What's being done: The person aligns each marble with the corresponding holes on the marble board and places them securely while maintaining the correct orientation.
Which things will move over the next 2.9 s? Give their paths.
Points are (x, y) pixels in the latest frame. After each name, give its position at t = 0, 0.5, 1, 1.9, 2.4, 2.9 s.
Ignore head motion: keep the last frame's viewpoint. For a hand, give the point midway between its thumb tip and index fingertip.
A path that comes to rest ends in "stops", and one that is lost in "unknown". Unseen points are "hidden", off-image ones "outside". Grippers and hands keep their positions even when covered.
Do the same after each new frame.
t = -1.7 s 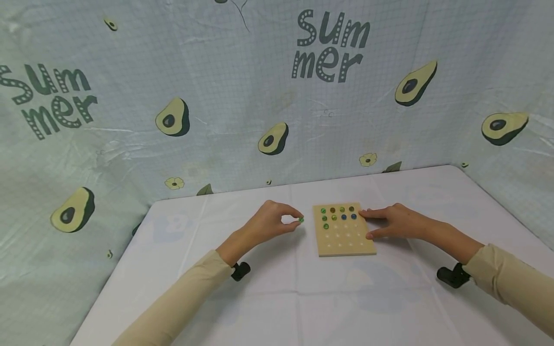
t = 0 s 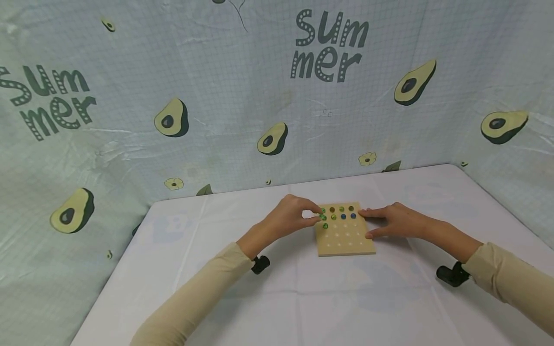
green glass marble: (322, 215) (329, 218) (333, 217) (336, 219) (335, 221) (334, 224)
left hand: (318, 217) (326, 222) (330, 219) (333, 220) (331, 221) (331, 226)

